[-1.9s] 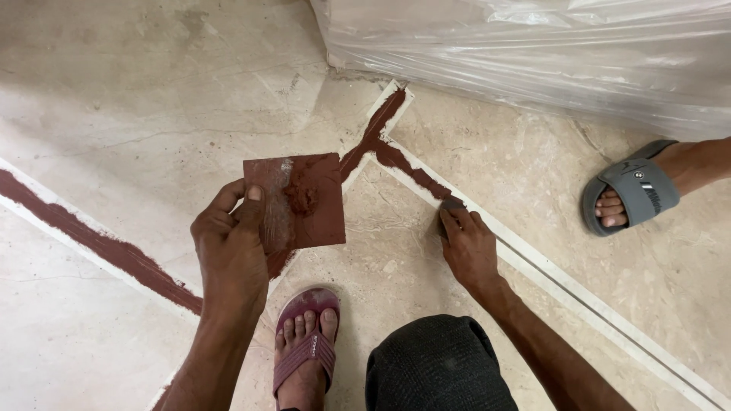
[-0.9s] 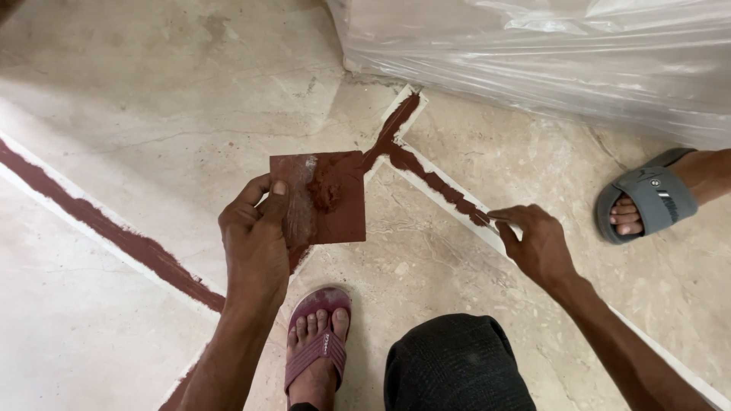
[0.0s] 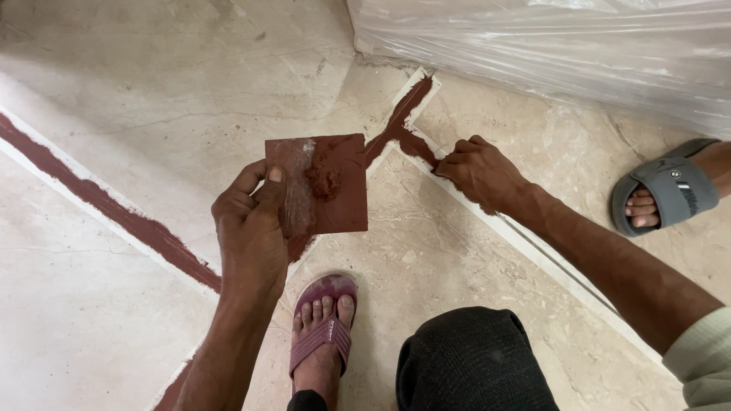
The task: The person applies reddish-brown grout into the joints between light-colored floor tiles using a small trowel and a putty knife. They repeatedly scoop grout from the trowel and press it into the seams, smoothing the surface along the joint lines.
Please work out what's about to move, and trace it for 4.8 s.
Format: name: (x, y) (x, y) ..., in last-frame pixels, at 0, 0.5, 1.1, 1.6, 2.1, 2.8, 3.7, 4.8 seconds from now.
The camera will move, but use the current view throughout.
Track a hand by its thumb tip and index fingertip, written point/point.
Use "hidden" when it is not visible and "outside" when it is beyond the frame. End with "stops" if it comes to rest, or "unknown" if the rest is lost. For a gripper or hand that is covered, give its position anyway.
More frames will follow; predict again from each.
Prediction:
square grout-covered metal trowel plate: (316, 185) (332, 187) (351, 182) (343, 180) (351, 180) (351, 184) (346, 186) (336, 183)
small metal putty knife: (443, 170) (490, 211) (519, 214) (504, 226) (523, 236) (496, 237) (499, 214) (509, 206)
left hand: (277, 170)/(298, 167) (295, 167)/(312, 162) (318, 161)/(334, 156) (309, 161)/(325, 156) (317, 161)/(334, 157) (319, 163)/(334, 160) (315, 169)/(330, 162) (301, 164)/(320, 158)
right hand: (456, 180)/(440, 170) (508, 217)/(485, 216) (515, 221)/(518, 212) (504, 227)/(501, 216) (521, 236)/(520, 228) (491, 255)/(492, 241) (510, 231)/(500, 219) (506, 210)/(507, 202)

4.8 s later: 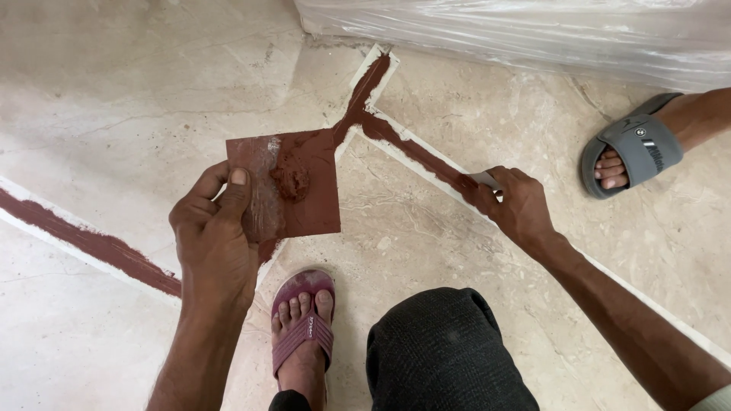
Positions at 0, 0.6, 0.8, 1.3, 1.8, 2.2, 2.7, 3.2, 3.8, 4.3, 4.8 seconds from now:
square grout-covered metal trowel plate: (283, 185) (288, 185) (292, 184) (291, 188) (307, 190) (398, 193) (396, 188) (402, 183) (405, 192) (416, 184) (403, 186)
small metal putty knife: (483, 182) (496, 194) (467, 182) (468, 192) (524, 226) (542, 180) (459, 203) (537, 156) (513, 167) (565, 157) (491, 193)
left hand: (240, 170)/(261, 160) (245, 167)/(264, 158) (249, 168)/(270, 158) (247, 171)/(266, 163) (268, 177)/(285, 169) (360, 166)/(375, 163) (363, 164)/(374, 160) (370, 150)/(375, 136) (379, 154)/(394, 148) (382, 148)/(388, 136) (367, 146)/(377, 137)
right hand: (481, 186)/(482, 178) (502, 196)/(497, 188) (471, 187)/(471, 177) (486, 203)/(472, 196) (536, 231)/(519, 223) (547, 198)/(541, 181) (493, 217)/(472, 212) (577, 177)/(557, 159) (537, 167)/(516, 145) (585, 171)/(568, 156) (534, 213)/(502, 190)

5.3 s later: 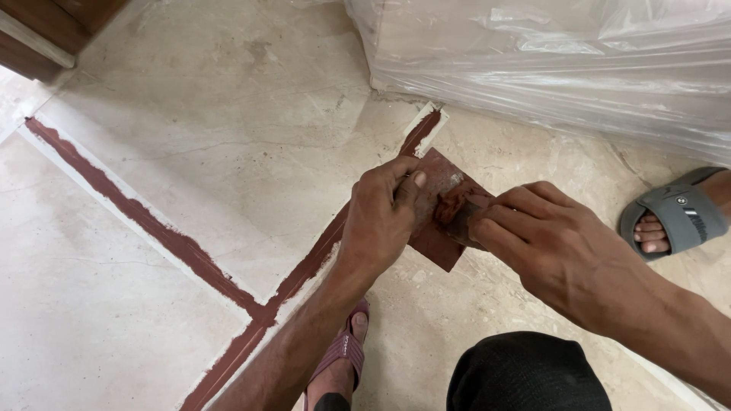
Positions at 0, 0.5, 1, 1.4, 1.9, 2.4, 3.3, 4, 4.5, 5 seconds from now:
square grout-covered metal trowel plate: (443, 209) (427, 202) (411, 214) (402, 209) (403, 213) (401, 211) (450, 222) (451, 211) (420, 223) (416, 221)
small metal putty knife: (468, 220) (548, 273) (555, 273) (538, 269) (530, 285) (550, 287) (569, 246) (473, 247) (585, 304) (564, 306)
left hand: (422, 175)/(428, 180) (404, 172)/(413, 172) (394, 185)/(404, 184) (386, 182)/(397, 181) (384, 185)/(394, 183) (385, 185)/(395, 184) (430, 189)/(435, 190) (434, 186)/(439, 188) (404, 198)/(413, 198) (399, 196)/(408, 197)
right hand: (514, 249)/(477, 230) (562, 283)/(551, 269) (561, 281)/(557, 269) (539, 280)/(539, 262) (538, 290)/(531, 279) (549, 297)/(550, 284) (578, 260)/(570, 241) (512, 270)/(484, 256) (590, 311)/(584, 299) (554, 320)/(559, 303)

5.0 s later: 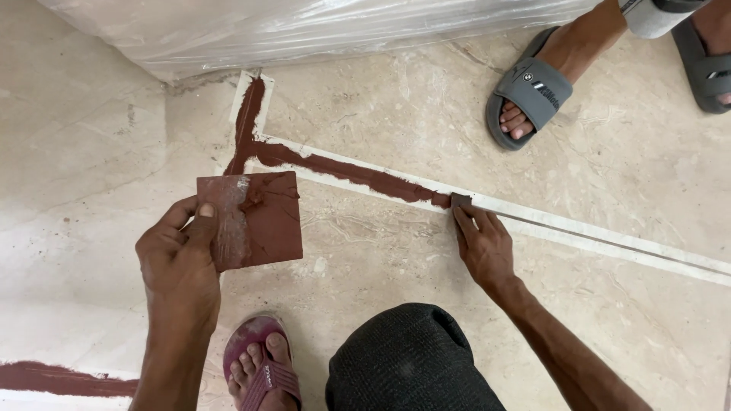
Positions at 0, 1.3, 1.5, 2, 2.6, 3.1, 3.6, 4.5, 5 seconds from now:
square grout-covered metal trowel plate: (250, 221) (249, 218) (249, 218) (237, 223) (220, 231) (231, 227) (248, 221) (232, 226) (234, 228)
small metal putty knife: (460, 209) (497, 211) (485, 220) (441, 200) (424, 194) (485, 210) (514, 210) (416, 191) (438, 193)
left hand: (208, 207)/(225, 198) (207, 205)/(225, 196) (205, 205)/(223, 196) (191, 209)/(213, 201) (173, 221)/(191, 210) (186, 215)/(204, 207) (202, 210)/(220, 198) (183, 215)/(204, 204) (186, 217)/(209, 207)
right hand: (458, 226)/(456, 208) (503, 222)/(495, 211) (490, 234)/(485, 220) (462, 205)/(443, 193) (446, 201)/(424, 199) (509, 217)/(480, 217) (511, 216)/(508, 208) (419, 203)/(413, 188) (447, 199)/(436, 192)

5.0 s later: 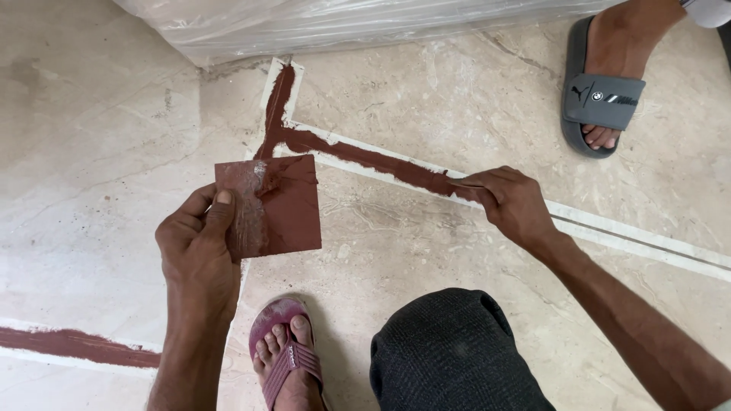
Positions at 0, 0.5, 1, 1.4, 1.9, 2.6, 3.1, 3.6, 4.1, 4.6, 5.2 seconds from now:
square grout-covered metal trowel plate: (268, 207) (248, 218) (248, 219) (261, 212) (308, 194) (307, 194) (307, 196) (305, 196) (302, 196) (302, 197) (298, 200)
small metal putty knife: (466, 184) (432, 177) (466, 195) (529, 211) (551, 206) (519, 210) (506, 219) (534, 214) (546, 220) (527, 218) (561, 210)
left hand: (223, 193)/(244, 185) (203, 206)/(222, 197) (200, 206)/(220, 195) (218, 199)/(236, 190) (269, 174)/(285, 167) (268, 175)/(285, 169) (268, 176)/(284, 169) (267, 177)/(282, 169) (264, 176)/(279, 170) (265, 178)/(279, 171) (258, 180)/(272, 174)
right hand: (475, 190)/(464, 182) (450, 186)/(430, 180) (490, 201)/(467, 199) (549, 214)/(518, 212) (551, 211)/(551, 202) (521, 225)/(516, 206) (518, 232)/(507, 218) (544, 227)/(534, 211) (554, 231)/(545, 220) (525, 236)/(523, 219) (563, 217)/(557, 202)

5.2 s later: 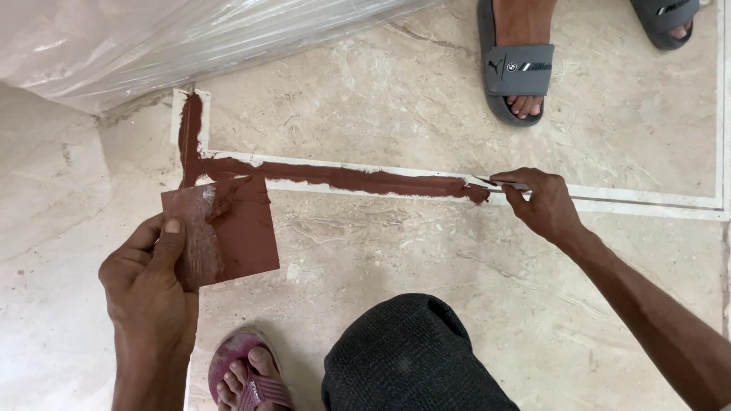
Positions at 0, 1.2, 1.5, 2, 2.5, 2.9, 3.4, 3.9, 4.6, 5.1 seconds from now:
square grout-covered metal trowel plate: (220, 232) (205, 233) (212, 233) (199, 237) (202, 234) (203, 235) (202, 234) (213, 233) (211, 227) (231, 213)
small metal putty knife: (501, 184) (501, 190) (493, 181) (463, 183) (479, 198) (447, 180) (462, 185) (506, 188) (486, 195) (533, 195)
left hand: (168, 222)/(187, 210) (153, 225)/(173, 216) (158, 224)/(178, 214) (146, 230)/(165, 221) (150, 226)/(171, 216) (150, 226)/(171, 217) (150, 227)/(171, 217) (161, 225)/(180, 215) (161, 217)/(180, 210) (183, 194)/(203, 190)
right hand: (505, 190)/(496, 176) (525, 194)/(496, 191) (488, 187)/(487, 177) (466, 190)/(461, 180) (482, 199)/(475, 192) (465, 191)/(448, 178) (486, 192)/(467, 191) (511, 194)/(507, 187) (493, 207)/(493, 196) (535, 202)/(535, 195)

